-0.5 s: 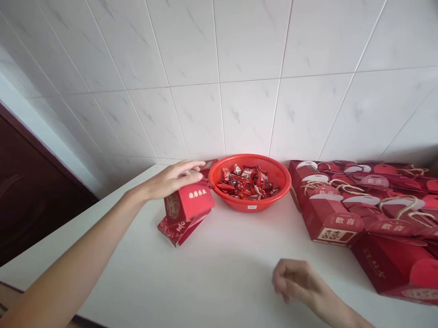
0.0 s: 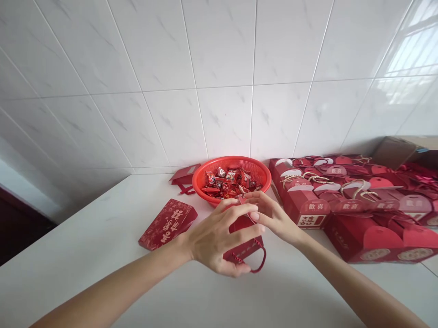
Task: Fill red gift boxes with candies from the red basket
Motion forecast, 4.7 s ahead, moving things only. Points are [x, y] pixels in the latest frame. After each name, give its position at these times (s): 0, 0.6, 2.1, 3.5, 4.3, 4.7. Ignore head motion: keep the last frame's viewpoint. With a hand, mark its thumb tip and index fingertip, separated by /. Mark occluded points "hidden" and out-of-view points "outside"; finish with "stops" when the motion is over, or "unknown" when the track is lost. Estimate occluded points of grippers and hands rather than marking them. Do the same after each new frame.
small red gift box with rope handles: [243, 240] [245, 245] [239, 237] [230, 240] stops
left hand: [251, 266]/[267, 232] [250, 250]/[258, 212] [232, 234]/[240, 228] [205, 248]/[223, 214] [213, 202]/[220, 193] [228, 206]/[237, 194]

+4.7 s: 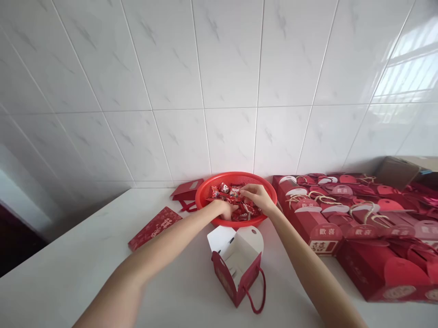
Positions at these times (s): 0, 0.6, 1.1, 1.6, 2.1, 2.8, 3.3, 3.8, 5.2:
small red gift box with rope handles: [237, 268] [237, 268] [237, 268] [237, 268] [237, 268] [237, 268] [237, 268] [237, 268] [255, 286]
left hand: [234, 227]/[242, 212] [237, 206]/[243, 205] [240, 188]/[241, 187] [236, 188]/[240, 180] [250, 178]/[254, 172] [244, 220]/[246, 223] [242, 192]/[243, 193] [248, 189]/[244, 185] [233, 309]/[248, 286]
right hand: [239, 189]/[241, 193] [245, 189]/[246, 192] [243, 192]/[245, 190] [242, 188]/[245, 190] [243, 188]/[246, 189] [260, 179]/[264, 182] [257, 181]/[258, 183] [244, 200]/[248, 193] [273, 273]/[259, 249]

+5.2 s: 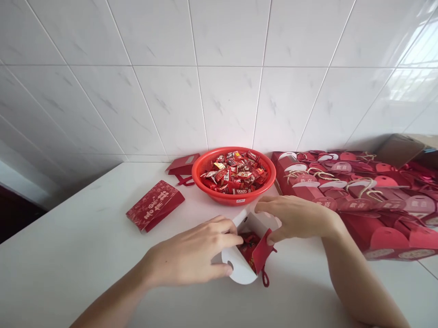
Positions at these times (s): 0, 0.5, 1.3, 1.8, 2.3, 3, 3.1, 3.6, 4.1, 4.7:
small red gift box with rope handles: [249, 250] [241, 233] [246, 238] [249, 243] [249, 243] [247, 247] [244, 243] [239, 242] [243, 235] [240, 241]
left hand: [229, 270]/[243, 251] [224, 256]/[239, 234] [221, 258]/[235, 223] [233, 260]/[248, 245] [248, 243]/[257, 224] [251, 251]/[244, 242] [251, 244]/[239, 237] [245, 236]/[234, 234] [219, 197]/[231, 184] [244, 231]/[248, 187]
right hand: [268, 240]/[255, 219] [255, 231]/[244, 215] [259, 213]/[257, 219] [260, 229]/[254, 217] [264, 236]/[257, 228] [270, 233]/[271, 225] [268, 234]/[267, 223] [256, 227]/[258, 228] [261, 197]/[269, 202] [241, 214]/[243, 205]

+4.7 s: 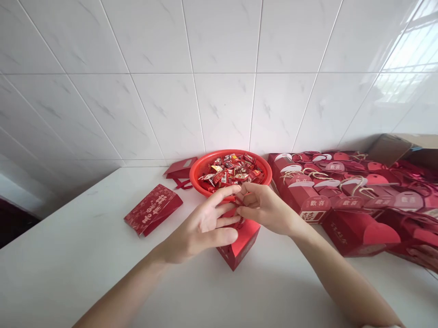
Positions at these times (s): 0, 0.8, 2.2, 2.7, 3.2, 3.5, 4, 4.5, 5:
small red gift box with rope handles: [238, 240] [250, 227] hidden hidden hidden hidden hidden hidden hidden
flat red floral gift box with gold lettering: [153, 210] [153, 210] [153, 210] [171, 224] [188, 238] [231, 238] [263, 225] [266, 207] [265, 224]
left hand: [240, 228]/[244, 187] [251, 226]/[244, 208] [182, 173]/[183, 180] unknown
right hand: [238, 214]/[239, 204] [250, 203]/[238, 187] unknown

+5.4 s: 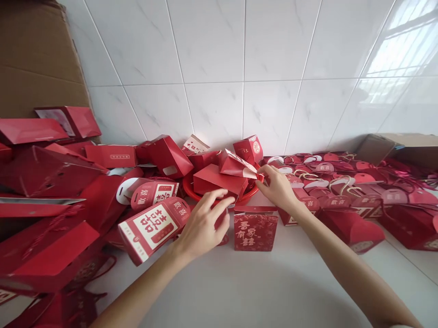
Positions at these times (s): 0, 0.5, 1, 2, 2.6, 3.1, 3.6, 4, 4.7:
flat red floral gift box with gold lettering: [255, 230] [255, 230] [255, 230] [254, 232] [251, 230] [249, 236] [251, 238] [253, 239] [251, 231]
plain red folded gift box: [219, 181] [216, 178] [160, 139] [126, 157] stops
red and white gift box with cartoon couple: [240, 165] [236, 163] [250, 156] [279, 157] [268, 168] stops
left hand: [225, 211]/[236, 200] [230, 189]/[235, 178] [154, 145]/[156, 131] [252, 215]/[249, 211] [246, 212]/[247, 206] [245, 209]/[248, 210] [246, 222]/[251, 216] [252, 221]/[257, 217] [244, 215]/[248, 210]
right hand: [257, 181]/[256, 176] [253, 171]/[252, 172] [268, 159]/[265, 165] [290, 160]/[292, 163] [257, 219]/[251, 210] [253, 208]/[271, 213] [230, 186]/[225, 173] [238, 183]/[227, 173] [234, 183]/[235, 168]

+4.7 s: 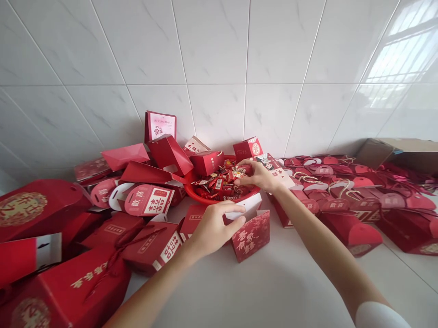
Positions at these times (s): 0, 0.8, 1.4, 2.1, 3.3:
red wrapped candies: [240, 175] [251, 200] hidden hidden hidden
left hand: [244, 217]/[248, 211] [248, 225]/[247, 199] [226, 172]/[228, 173] [234, 165]/[231, 169] [238, 170]/[233, 172]
right hand: [234, 184]/[236, 169] [253, 203]/[247, 204] [254, 220]/[249, 212] [252, 197]/[254, 198] [260, 170]/[261, 171]

